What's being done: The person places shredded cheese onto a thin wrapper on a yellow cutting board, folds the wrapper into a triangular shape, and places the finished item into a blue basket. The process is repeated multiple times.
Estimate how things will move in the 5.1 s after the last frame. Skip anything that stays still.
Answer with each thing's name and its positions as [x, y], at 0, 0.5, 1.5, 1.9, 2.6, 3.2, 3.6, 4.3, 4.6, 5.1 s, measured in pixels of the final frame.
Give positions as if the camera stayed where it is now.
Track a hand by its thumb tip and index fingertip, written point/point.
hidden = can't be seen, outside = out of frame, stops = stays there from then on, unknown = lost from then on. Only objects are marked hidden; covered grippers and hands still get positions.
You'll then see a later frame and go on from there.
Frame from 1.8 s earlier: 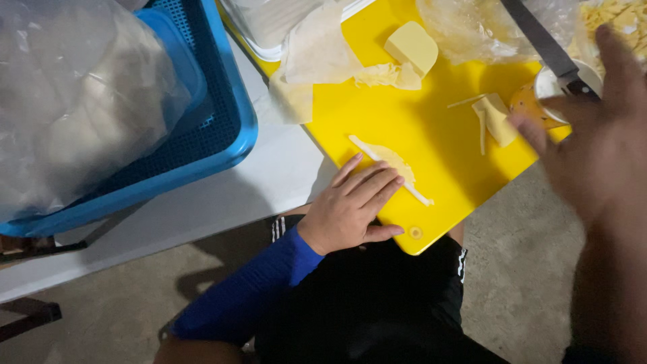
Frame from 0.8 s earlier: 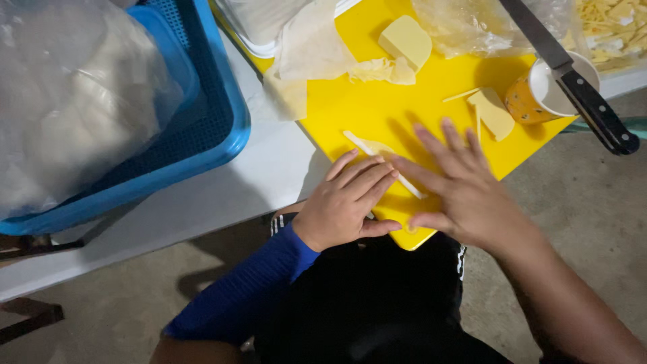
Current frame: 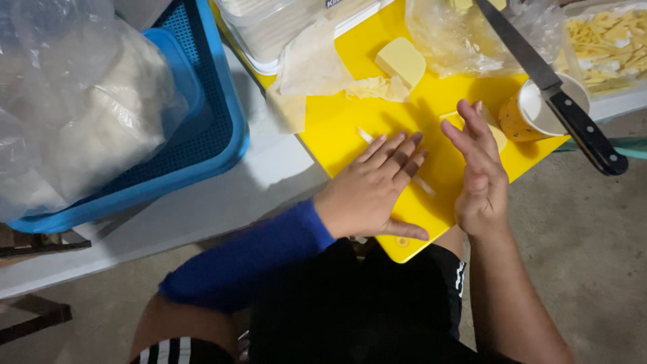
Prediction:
thin rolled cheese stick: [396, 163] [436, 156] hidden hidden hidden hidden hidden hidden hidden hidden
fan-shaped thin wrapper: [311, 64] [311, 64] [311, 64] [311, 64] [311, 64] [311, 64] [311, 64] [306, 30] [326, 10] [427, 160]
left hand: [425, 237]/[417, 149] [438, 170]/[448, 99] outside outside outside outside unknown
right hand: [480, 179]/[446, 127] [519, 159]/[477, 125] [496, 147]/[483, 134] [487, 150]/[481, 135] [480, 153]/[480, 134] [480, 151]/[479, 135] [461, 152]/[462, 138] [435, 148]/[436, 138] [441, 148]/[443, 135] [524, 174]/[533, 166]

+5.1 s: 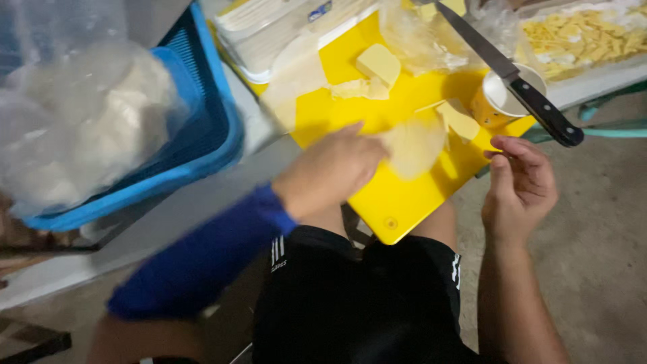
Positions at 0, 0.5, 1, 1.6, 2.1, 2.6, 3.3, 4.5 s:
fan-shaped thin wrapper: [412, 148] [397, 176] [398, 186] [398, 186] [398, 186] [387, 172] [383, 169] [381, 169]
thin cheese strip: [430, 106] [430, 106] [430, 106] [442, 111] [437, 134] [387, 205] [387, 201] hidden
left hand: [373, 163]/[386, 154] [369, 206]/[374, 198] [349, 119]/[349, 117] [423, 117]/[420, 118] [423, 139]/[419, 137] [377, 212]/[373, 207] [382, 211]/[380, 203] [377, 213]/[381, 203]
right hand: [498, 154]/[505, 146] [451, 147]/[464, 138] [454, 145]/[462, 140] [467, 153]/[479, 146] [441, 161]/[462, 135] [399, 216]/[403, 202] [396, 217]/[396, 196] [398, 212]/[400, 195]

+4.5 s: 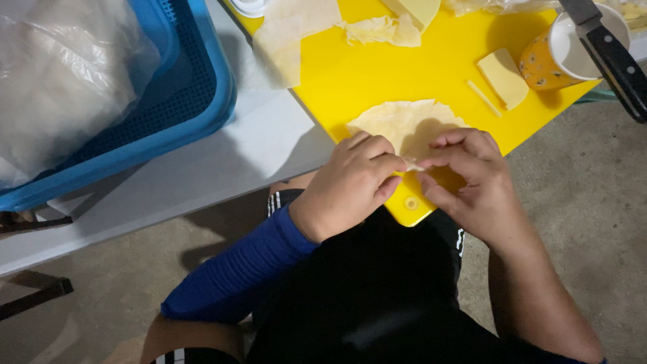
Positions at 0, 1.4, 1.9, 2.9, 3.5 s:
left hand: [397, 183]/[404, 171] [401, 176]/[397, 173] [401, 178]/[397, 174] [406, 201]/[414, 157] [429, 211]/[417, 156]
right hand: [421, 181]/[426, 162] [415, 180]/[418, 161] [417, 180]/[418, 162] [405, 176]/[413, 158] [465, 163]/[478, 146]

